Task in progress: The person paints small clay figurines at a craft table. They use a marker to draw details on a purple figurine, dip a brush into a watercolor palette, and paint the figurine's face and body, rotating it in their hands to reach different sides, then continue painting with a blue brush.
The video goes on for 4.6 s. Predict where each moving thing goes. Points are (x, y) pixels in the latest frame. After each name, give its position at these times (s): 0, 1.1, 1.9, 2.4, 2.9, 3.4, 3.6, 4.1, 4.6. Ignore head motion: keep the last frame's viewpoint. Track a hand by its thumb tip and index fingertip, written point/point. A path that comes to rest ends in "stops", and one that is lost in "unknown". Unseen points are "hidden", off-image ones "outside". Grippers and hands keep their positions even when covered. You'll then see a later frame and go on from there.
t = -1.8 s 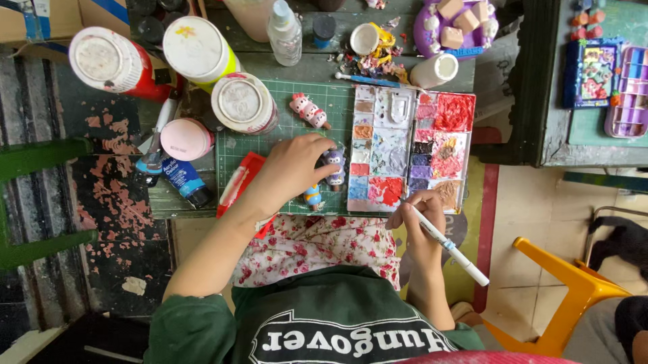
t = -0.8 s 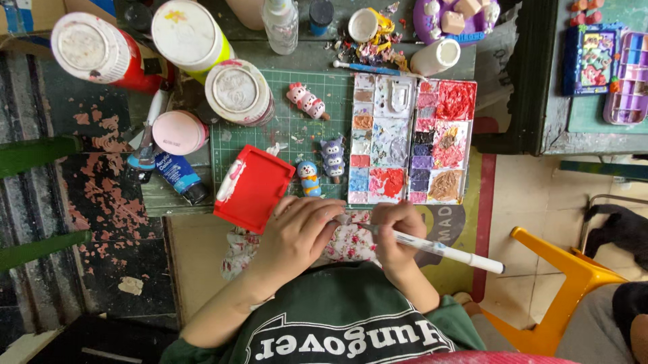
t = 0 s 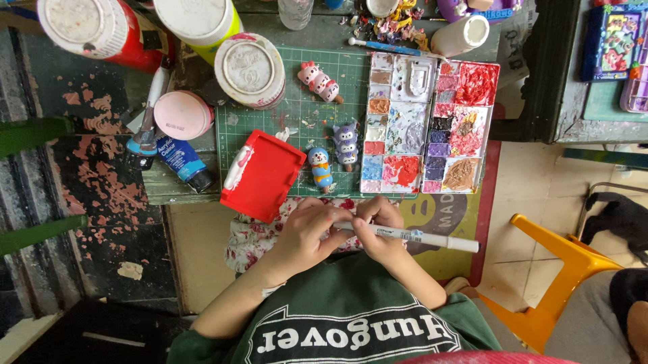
white marker pen: (409, 235) (414, 251) (144, 162) (161, 148) (161, 142) stops
left hand: (350, 235)/(348, 216) (376, 223)/(356, 249) (181, 176)/(181, 171) (201, 169)/(189, 154) (188, 173)/(181, 162) (190, 176)/(184, 169) (193, 178)/(187, 170) (204, 177)/(196, 169) (207, 176)/(201, 169)
right hand: (353, 220)/(366, 222) (424, 234)/(401, 234) outside outside outside outside outside outside unknown

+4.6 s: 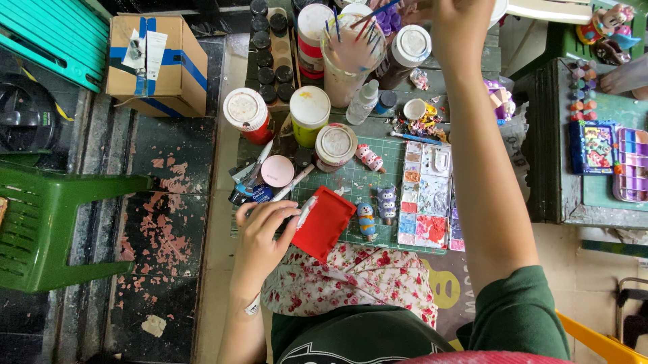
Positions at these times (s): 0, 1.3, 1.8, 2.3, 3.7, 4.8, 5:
left hand: (296, 218)/(295, 212) (298, 218)/(297, 212) (297, 219)/(296, 213) (300, 218)/(299, 212) (377, 59)/(365, 45) (370, 56)/(364, 52) (372, 54)/(362, 51)

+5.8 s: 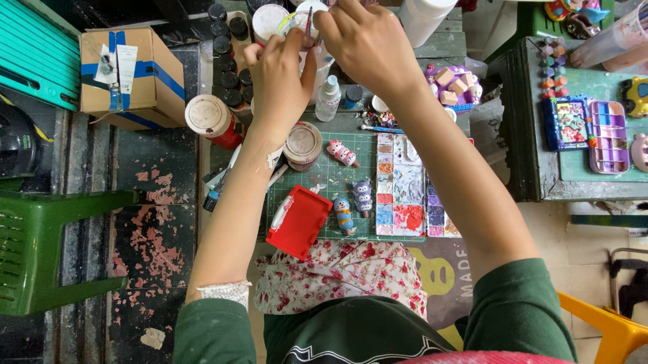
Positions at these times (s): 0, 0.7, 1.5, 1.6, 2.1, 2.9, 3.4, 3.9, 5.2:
purple three-faced clay figurine: (362, 195) (362, 195) (362, 195) (362, 195) (362, 195) (362, 195) (362, 195) (362, 195) (337, 208)
pale wooden paintbrush: hidden hidden (251, 21) (253, 23) (326, 9) (444, 262) (386, 272) (422, 272) (416, 208)
left hand: (313, 50)/(307, 43) (323, 33)/(315, 30) (236, 11)/(235, 10) (239, 14)/(237, 13) (286, 43)/(270, 16) (335, 264)/(336, 258) (327, 269)/(327, 262) (352, 206)/(365, 191) (339, 214)/(335, 186)
right hand: (335, 36)/(336, 26) outside (331, 22)/(335, 20) (324, 28)/(318, 21) (315, 36)/(319, 29) (437, 260)/(433, 243) (378, 273)/(380, 272) (408, 278)/(409, 274) (393, 203)/(399, 202)

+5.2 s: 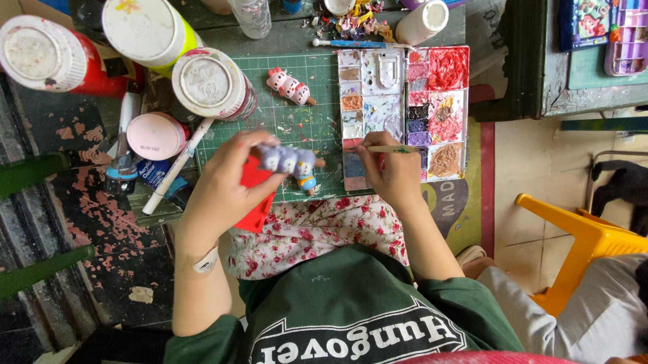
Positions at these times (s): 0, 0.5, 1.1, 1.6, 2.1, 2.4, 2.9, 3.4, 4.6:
purple three-faced clay figurine: (287, 161) (269, 191) (328, 242) (341, 252) (345, 260) stops
pale wooden paintbrush: (387, 150) (425, 147) (451, 279) (450, 322) (451, 330) (452, 330) (452, 332) stops
left hand: (282, 175)/(268, 140) (277, 216)/(250, 188) (347, 274)/(310, 261) (353, 281)/(318, 270) (357, 288)/(321, 287) stops
right hand: (357, 146)/(365, 144) (395, 147)/(397, 147) (438, 279)/(423, 266) (395, 303)/(414, 290) (391, 300)/(414, 293) (390, 298)/(406, 297) (389, 299)/(404, 299) (390, 300)/(408, 297) (393, 301)/(417, 296)

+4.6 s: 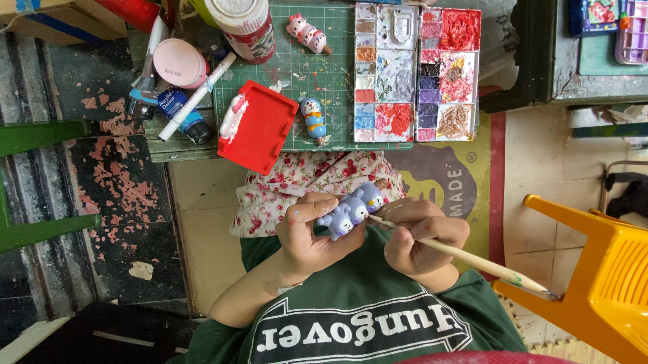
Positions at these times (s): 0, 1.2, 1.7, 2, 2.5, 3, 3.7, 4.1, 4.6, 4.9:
purple three-faced clay figurine: (351, 210) (330, 175) (296, 145) (284, 139) (281, 140) (282, 139) (284, 145) (294, 123) (274, 84) (248, 74)
pale wooden paintbrush: (464, 256) (507, 233) (489, 190) (458, 184) (451, 185) (453, 184) (462, 179) (489, 166) (448, 95) (439, 40)
left hand: (362, 220)/(327, 203) (336, 192)/(316, 155) (300, 164)/(288, 127) (288, 159)/(279, 119) (283, 159)/(281, 120) (287, 157)/(283, 119) (274, 155)/(290, 117) (286, 139)/(295, 116) (269, 99)/(272, 74) (245, 88)/(247, 62)
right hand: (399, 226)/(424, 222) (478, 217)/(484, 210) (451, 168)/(463, 169) (419, 167)/(428, 166) (409, 171)/(419, 169) (413, 170)/(422, 169) (422, 168)/(431, 167) (446, 150)/(456, 148) (407, 113)/(411, 108) (399, 68)/(402, 69)

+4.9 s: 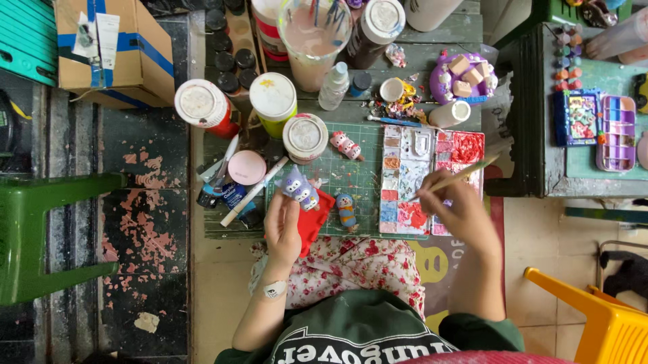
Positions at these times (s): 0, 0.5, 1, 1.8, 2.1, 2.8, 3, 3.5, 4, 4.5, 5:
purple three-faced clay figurine: (300, 189) (289, 196) (299, 206) (334, 204) (323, 207) (278, 213) (271, 211) (268, 212) (271, 209) (271, 213) (231, 234)
thin blue paintbrush: hidden hidden hidden hidden hidden (330, 9) (330, 9) (330, 9) (333, 3) (314, 1) hidden
left hand: (297, 201)/(300, 179) (285, 210)/(284, 186) (296, 222)/(294, 196) (337, 220)/(321, 190) (330, 223)/(317, 193) (289, 226)/(270, 201) (283, 224)/(263, 201) (280, 225)/(260, 201) (282, 223)/(262, 199) (282, 227)/(263, 203) (246, 249)/(219, 226)
right hand: (422, 191)/(424, 191) (345, 4)/(358, 2) (369, 33)/(384, 5) (472, 203)/(470, 197) (445, 147)/(444, 136) unknown

